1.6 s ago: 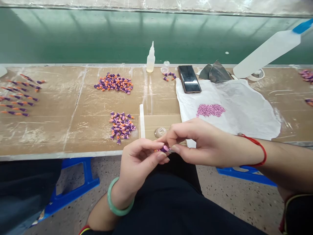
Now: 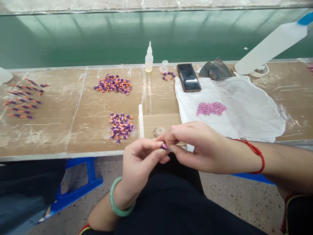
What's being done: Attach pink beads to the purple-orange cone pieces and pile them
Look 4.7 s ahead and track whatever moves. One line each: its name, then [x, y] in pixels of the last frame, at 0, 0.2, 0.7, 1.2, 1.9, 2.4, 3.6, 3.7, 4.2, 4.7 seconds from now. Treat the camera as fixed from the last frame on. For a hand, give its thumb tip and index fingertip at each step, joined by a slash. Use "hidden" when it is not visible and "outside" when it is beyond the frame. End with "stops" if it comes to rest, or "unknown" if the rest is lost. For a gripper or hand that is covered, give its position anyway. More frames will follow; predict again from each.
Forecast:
purple-orange cone piece: hidden hidden hidden hidden hidden [125, 93] [153, 147] [156, 150] [172, 156] [179, 155]
left hand: [169, 151]/[163, 148] [170, 151]/[164, 147] [173, 144]/[166, 145] [122, 110]/[121, 110] [123, 97]/[126, 93] [128, 97]/[126, 96] [153, 141]/[148, 146] [157, 142]/[151, 149] [174, 148]/[168, 158] [180, 148]/[174, 157]
right hand: [172, 146]/[180, 156] [172, 146]/[181, 157] [188, 128]/[184, 135] [205, 117]/[200, 123] [214, 119]/[207, 124] [228, 114]/[221, 117] [211, 116]/[209, 118] [210, 116]/[208, 118] [207, 115]/[205, 120] [206, 117]/[208, 120]

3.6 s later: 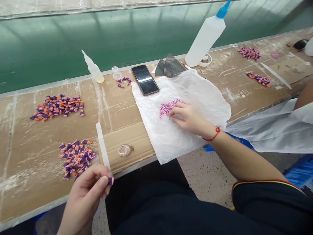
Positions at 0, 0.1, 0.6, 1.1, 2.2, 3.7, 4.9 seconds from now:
purple-orange cone piece: [111, 181] [114, 184] [135, 182] [143, 177] [160, 152] [125, 178] [107, 182]
small pink bead: hidden hidden hidden hidden [161, 146] [126, 147] [115, 173]
left hand: [106, 176]/[106, 180] [111, 175]/[111, 182] [133, 173]/[133, 184] [141, 170]/[140, 180] [161, 149]/[163, 152] [126, 176]/[125, 178] [106, 188]/[109, 181]
right hand: [173, 117]/[171, 120] [171, 117]/[170, 120] [169, 116]/[170, 121] [169, 119]/[171, 122] [166, 143]/[163, 150] [129, 147]/[134, 149] [111, 176]/[124, 176]

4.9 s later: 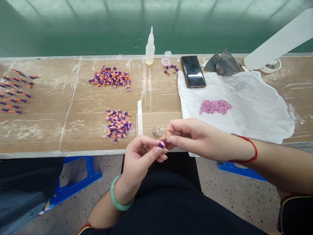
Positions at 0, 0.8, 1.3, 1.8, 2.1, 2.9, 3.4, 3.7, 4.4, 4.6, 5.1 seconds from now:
purple-orange cone piece: [161, 145] [167, 149] [166, 148] [170, 145] hidden hidden hidden hidden hidden hidden hidden
purple-orange cone piece: [128, 87] [128, 87] [128, 87] [128, 87] [128, 87] [125, 87] [133, 106] [150, 150] [164, 157] [176, 159] [202, 151]
small pink bead: [167, 141] [171, 147] [169, 148] [173, 144] hidden hidden hidden hidden hidden hidden hidden
left hand: [165, 148]/[159, 146] [170, 154]/[165, 151] [169, 153]/[165, 151] [175, 149]/[170, 146] [141, 135]/[141, 138] [126, 91]/[129, 89] [139, 108]/[134, 111] [154, 150]/[147, 155] [166, 152]/[157, 160] [177, 153]/[173, 161] [208, 144]/[206, 132]
right hand: [166, 142]/[175, 146] [175, 149]/[178, 155] [176, 146]/[179, 157] [178, 141]/[177, 149] [195, 126]/[191, 132] [214, 121]/[206, 126] [224, 113]/[219, 116] [215, 113]/[211, 116] [210, 114]/[210, 118] [210, 115]/[212, 120] [209, 130]/[213, 134]

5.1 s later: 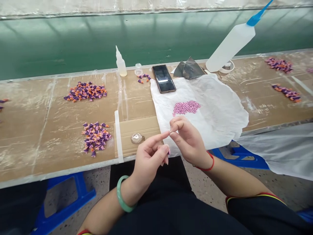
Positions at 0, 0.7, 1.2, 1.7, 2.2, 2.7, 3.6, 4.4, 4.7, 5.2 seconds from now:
purple-orange cone piece: [166, 153] [161, 154] hidden hidden hidden [108, 159] [89, 157] [94, 179] [95, 181] [100, 181]
small pink bead: [170, 132] [167, 140] [161, 146] [160, 156] [153, 157] [140, 137] [127, 149] [131, 163] [129, 164] [129, 165]
left hand: [170, 145]/[170, 134] [167, 146]/[167, 145] [159, 149]/[160, 153] [162, 159]/[156, 163] [154, 160]/[150, 164] [126, 151]/[124, 155] [112, 157]/[115, 156] [124, 170]/[120, 167] [126, 171]/[121, 169] [128, 171]/[124, 169]
right hand: [171, 132]/[173, 136] [167, 141]/[168, 144] [163, 145]/[163, 147] [165, 156]/[167, 163] [158, 157]/[159, 164] [143, 138]/[147, 140] [127, 148]/[133, 152] [130, 163]/[132, 171] [130, 167]/[133, 174] [133, 164]/[134, 178]

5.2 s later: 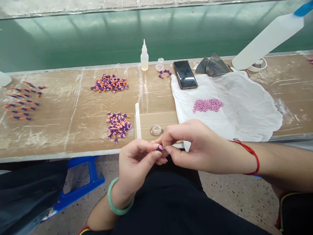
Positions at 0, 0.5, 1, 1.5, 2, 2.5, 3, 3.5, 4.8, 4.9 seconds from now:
purple-orange cone piece: [159, 148] [144, 136] hidden hidden hidden hidden hidden hidden hidden hidden
purple-orange cone piece: hidden hidden hidden [112, 94] [117, 92] [136, 129] [153, 149] [182, 139] [170, 140] [169, 140]
small pink bead: [162, 148] [147, 136] hidden hidden hidden hidden hidden hidden hidden hidden
small pink bead: hidden hidden hidden hidden hidden hidden hidden [194, 124] [183, 135] [184, 136]
left hand: [163, 152]/[159, 150] [148, 137]/[146, 137] [110, 93]/[111, 94] [113, 96]/[115, 95] [118, 94]/[117, 96] [143, 130]/[137, 135] [160, 148]/[154, 156] [194, 138]/[195, 125] [179, 136]/[180, 145] [179, 137]/[179, 146]
right hand: [166, 147]/[169, 159] [178, 126]/[175, 132] [190, 113]/[187, 121] [201, 112]/[196, 118] [219, 109]/[214, 111] [197, 113]/[197, 115] [196, 112]/[198, 115] [195, 124]/[199, 129] [184, 137]/[187, 139] [184, 137]/[184, 137]

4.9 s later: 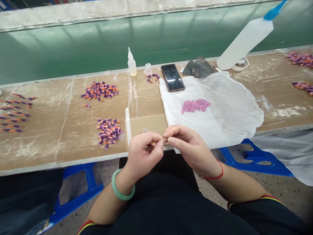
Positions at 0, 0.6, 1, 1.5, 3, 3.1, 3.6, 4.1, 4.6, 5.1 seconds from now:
purple-orange cone piece: [153, 144] [150, 145] hidden hidden [138, 151] [138, 151] [139, 150] [141, 147] hidden hidden
purple-orange cone piece: [87, 105] [87, 105] [87, 105] [87, 105] [87, 105] [87, 105] [87, 105] [87, 105] [87, 105] [94, 105]
small pink bead: [166, 139] [163, 144] [154, 131] [145, 130] [144, 150] [144, 150] [142, 149] [143, 146] hidden hidden
left hand: [161, 140]/[163, 150] [159, 144]/[158, 152] [141, 143]/[137, 149] [140, 147]/[138, 151] [141, 155]/[136, 149] [142, 155]/[137, 149] [143, 154]/[138, 150] [145, 150]/[141, 149] [105, 119]/[104, 119] [98, 103]/[102, 101]
right hand: [166, 140]/[166, 140] [166, 144]/[168, 149] [158, 135]/[163, 137] [151, 132]/[154, 131] [145, 152]/[149, 153] [147, 152]/[149, 154] [145, 150]/[151, 156] [147, 144]/[151, 150] [168, 122]/[168, 127] [178, 118]/[176, 123]

